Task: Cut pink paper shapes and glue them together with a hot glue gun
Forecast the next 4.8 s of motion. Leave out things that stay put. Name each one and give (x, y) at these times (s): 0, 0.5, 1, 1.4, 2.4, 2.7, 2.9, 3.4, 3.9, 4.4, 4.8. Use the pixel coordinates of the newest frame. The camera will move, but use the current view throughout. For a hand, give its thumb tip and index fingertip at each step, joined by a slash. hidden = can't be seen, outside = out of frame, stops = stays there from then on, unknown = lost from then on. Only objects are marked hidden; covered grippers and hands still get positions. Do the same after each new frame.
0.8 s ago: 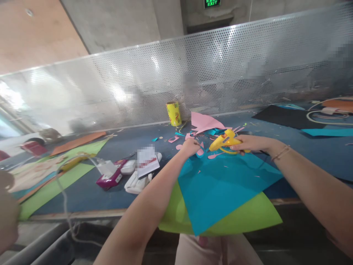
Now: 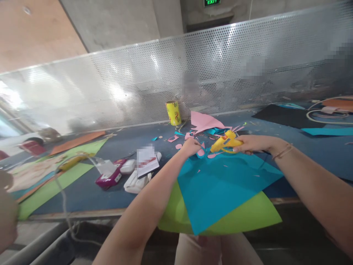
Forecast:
yellow hot glue gun: (227, 141) (226, 142) (226, 143) (227, 143) (270, 113) (267, 132) (274, 133) stops
teal paper cutout with pink circle: (201, 152) (201, 153) (202, 154) (202, 154) (201, 154) (201, 154) (201, 154) (202, 155) (198, 145) (195, 135) (194, 133)
left hand: (199, 149)/(202, 151) (200, 150)/(202, 153) (207, 150)/(202, 152) (203, 152)/(213, 153) (200, 152)/(198, 151) (201, 156)/(199, 151) (199, 156)/(200, 151) (199, 156)/(202, 157) unknown
right hand: (232, 153)/(237, 153) (231, 155)/(235, 154) (232, 154)/(237, 154) (232, 154)/(235, 153) (267, 117)/(271, 126) (264, 128)/(269, 127) (237, 132)/(236, 134) (213, 153)/(218, 158) (214, 157)/(217, 158) (215, 158)/(215, 160) (212, 154)/(221, 159)

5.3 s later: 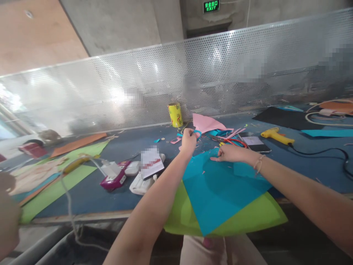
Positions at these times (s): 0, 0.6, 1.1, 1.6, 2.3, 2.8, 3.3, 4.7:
teal paper cutout with pink circle: (196, 134) (199, 137) (204, 140) (204, 140) (205, 140) (205, 140) (202, 140) (205, 142)
small pink paper cutout: (214, 158) (213, 146) (213, 140) (212, 139) (213, 138) (214, 138) (211, 140) (215, 142)
left hand: (195, 135)/(195, 132) (200, 137)/(196, 133) (207, 141)/(206, 141) (208, 141)/(207, 142) (210, 142)/(207, 142) (210, 142)/(210, 141) (206, 141)/(206, 138) (214, 143)/(211, 145)
right hand: (212, 161)/(225, 162) (214, 153)/(219, 153) (214, 144)/(217, 144) (212, 143)/(212, 143) (213, 143)/(213, 143) (212, 143)/(213, 144) (237, 136)/(238, 136) (213, 136)/(214, 140)

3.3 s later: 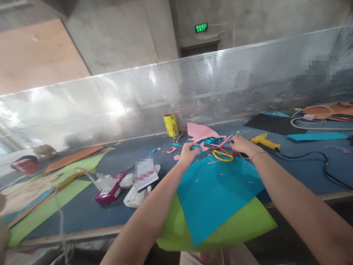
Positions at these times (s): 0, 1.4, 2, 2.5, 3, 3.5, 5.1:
large pink paper sheet: (200, 132) (200, 132) (200, 132) (200, 132) (200, 132) (200, 131) (177, 131)
teal paper cutout with pink circle: (196, 149) (199, 150) (197, 150) (201, 156) (204, 160) stops
small pink paper cutout: (204, 148) (208, 150) (206, 149) (211, 154) (214, 157) hidden hidden
left hand: (200, 150)/(200, 147) (206, 151)/(204, 153) (203, 151)/(201, 154) (209, 155)/(205, 157) (200, 155)/(200, 152) (199, 157)/(198, 154) (189, 146)/(185, 140)
right hand: (230, 143)/(231, 143) (205, 145)/(207, 148) (208, 145)/(209, 148) (208, 155)/(208, 154) (211, 156)/(210, 155) (204, 147)/(203, 147) (217, 154)/(218, 147)

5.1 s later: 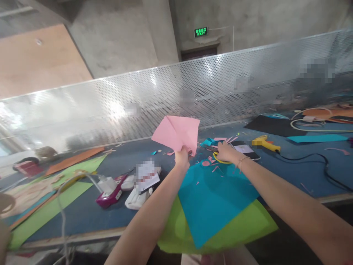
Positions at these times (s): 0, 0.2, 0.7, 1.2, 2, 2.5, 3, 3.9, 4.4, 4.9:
scissors with yellow and red handles: (219, 156) (219, 156) (215, 148) (212, 150) (209, 150) stops
large pink paper sheet: (178, 133) (178, 134) (176, 131) (174, 128) (163, 130) (175, 126) (166, 127) (175, 125) (179, 123) (178, 120)
left hand: (189, 148)/(185, 142) (190, 149)/(186, 142) (188, 147)/(185, 144) (185, 145)/(181, 143) (182, 145)/(179, 144) (187, 142)/(181, 140) (183, 141)/(175, 140) unknown
right hand: (217, 156)/(219, 149) (217, 156)/(221, 150) (211, 150)/(216, 145) (204, 147)/(206, 150) (203, 152)/(204, 146) (202, 152)/(204, 147) (202, 150)/(205, 147) (200, 154)/(201, 155) stops

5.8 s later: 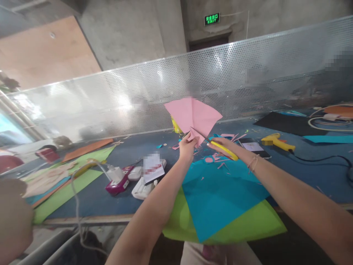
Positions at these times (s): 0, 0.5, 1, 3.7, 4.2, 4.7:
left hand: (201, 137)/(196, 131) (203, 139)/(196, 135) (188, 130)/(189, 134) (194, 135)/(187, 132) (194, 135)/(189, 132) (199, 137)/(192, 134)

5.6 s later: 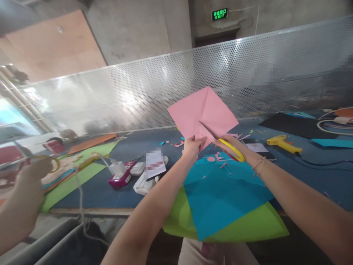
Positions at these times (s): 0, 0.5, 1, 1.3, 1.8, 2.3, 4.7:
scissors with yellow and red handles: (222, 143) (222, 142) (227, 142) (233, 140) (224, 148) (216, 148) hidden
large pink paper sheet: (202, 116) (202, 117) (186, 118) (187, 116) (194, 117) (198, 116) (192, 117)
left hand: (208, 138)/(204, 135) (200, 132)/(198, 132) (184, 131)/(185, 132) (185, 132)/(187, 133) (190, 132)/(191, 133) (195, 132)/(192, 133) (190, 133)/(189, 132)
right hand: (212, 142)/(222, 147) (212, 142)/(221, 149) (223, 140)/(227, 149) (237, 140)/(227, 151) (219, 142)/(221, 157) (206, 148)/(213, 155) unknown

